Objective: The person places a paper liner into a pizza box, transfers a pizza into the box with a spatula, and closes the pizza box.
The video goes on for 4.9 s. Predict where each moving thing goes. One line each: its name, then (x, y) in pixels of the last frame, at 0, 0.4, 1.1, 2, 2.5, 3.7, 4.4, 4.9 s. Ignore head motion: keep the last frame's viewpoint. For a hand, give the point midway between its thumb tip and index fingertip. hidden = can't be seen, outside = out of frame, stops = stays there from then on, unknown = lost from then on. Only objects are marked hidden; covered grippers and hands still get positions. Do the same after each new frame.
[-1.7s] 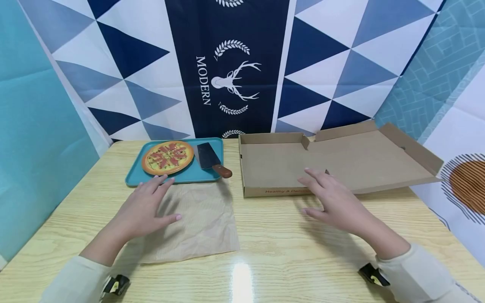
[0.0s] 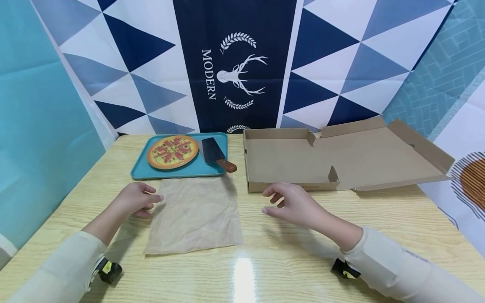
brown paper liner: (196, 215) (199, 215) (199, 211) (212, 213) (230, 216) (285, 209) (276, 187) (273, 179)
left hand: (166, 196) (168, 201) (170, 202) (182, 204) (198, 205) (241, 212) (240, 189) (241, 182)
right hand: (272, 205) (270, 203) (270, 202) (263, 204) (275, 201) (321, 179) (323, 171) (324, 165)

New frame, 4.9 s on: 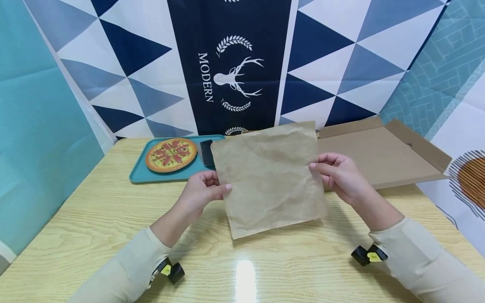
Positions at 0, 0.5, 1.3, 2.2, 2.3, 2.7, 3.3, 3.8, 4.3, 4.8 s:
brown paper liner: (270, 180) (270, 169) (272, 147) (276, 147) (278, 147) (280, 149) (284, 155) (287, 158) (285, 161) (286, 163)
left hand: (238, 183) (237, 172) (246, 145) (260, 137) (261, 137) (265, 137) (267, 142) (266, 145) (256, 147) (257, 149)
right hand: (320, 165) (322, 157) (336, 156) (338, 171) (338, 171) (338, 173) stops

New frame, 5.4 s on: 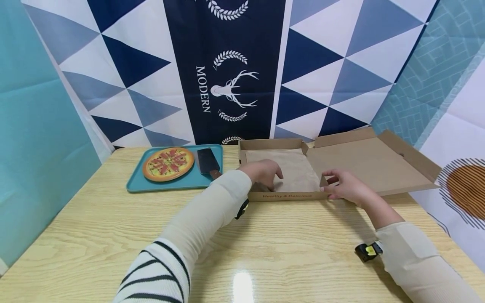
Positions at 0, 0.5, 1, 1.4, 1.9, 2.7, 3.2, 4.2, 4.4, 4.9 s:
brown paper liner: (283, 169) (282, 169) (280, 170) (278, 169) (277, 170) (267, 170) stops
left hand: (287, 184) (284, 188) (279, 187) (276, 188) (276, 187) (288, 177) (294, 171) (241, 167) (230, 167) (204, 171)
right hand: (329, 182) (328, 182) (328, 182) (329, 182) (329, 182) (323, 167) (314, 165) (284, 169) (280, 171) (265, 173)

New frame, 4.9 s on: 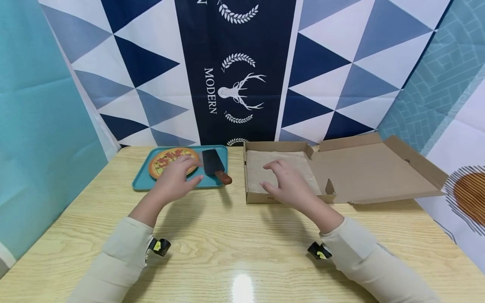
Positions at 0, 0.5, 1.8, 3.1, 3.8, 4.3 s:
wooden-handled spatula: (216, 167) (216, 167) (213, 164) (212, 164) (216, 167) (199, 169)
left hand: (211, 172) (192, 177) (154, 173) (141, 175) (144, 178) (143, 179)
right hand: (271, 175) (246, 175) (226, 179) (238, 166) (252, 160) (237, 168)

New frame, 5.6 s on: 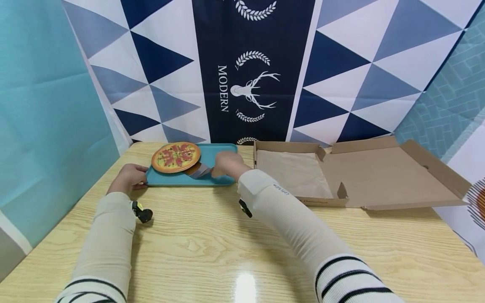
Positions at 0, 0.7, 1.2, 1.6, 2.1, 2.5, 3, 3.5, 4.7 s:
wooden-handled spatula: (205, 171) (200, 169) (196, 167) (197, 170) (198, 174) (205, 174) (209, 176) (213, 176) (247, 168)
pizza: (176, 157) (176, 157) (176, 157) (176, 158) (181, 161) (182, 163) (183, 164) (186, 165) (216, 157)
right hand: (227, 173) (219, 171) (209, 169) (211, 170) (218, 175) (220, 182) (223, 188) (228, 188) (271, 181)

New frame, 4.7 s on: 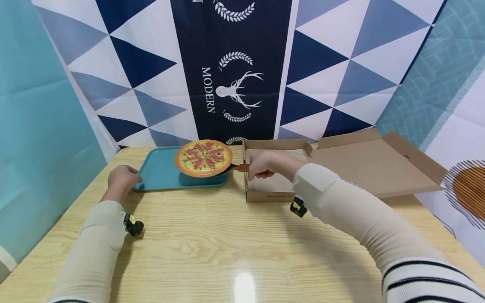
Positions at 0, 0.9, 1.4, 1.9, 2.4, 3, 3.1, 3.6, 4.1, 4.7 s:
wooden-handled spatula: (234, 167) (258, 171) (272, 170) (285, 170) (297, 170) (316, 176) (319, 177) (316, 180) (312, 177) (311, 179)
pizza: (204, 158) (220, 160) (232, 159) (244, 156) (256, 156) (277, 161) (279, 163) (279, 167) stops
right hand: (259, 179) (284, 185) (300, 186) (312, 186) (325, 189) (344, 195) (346, 196) (342, 197) (337, 192) (336, 191)

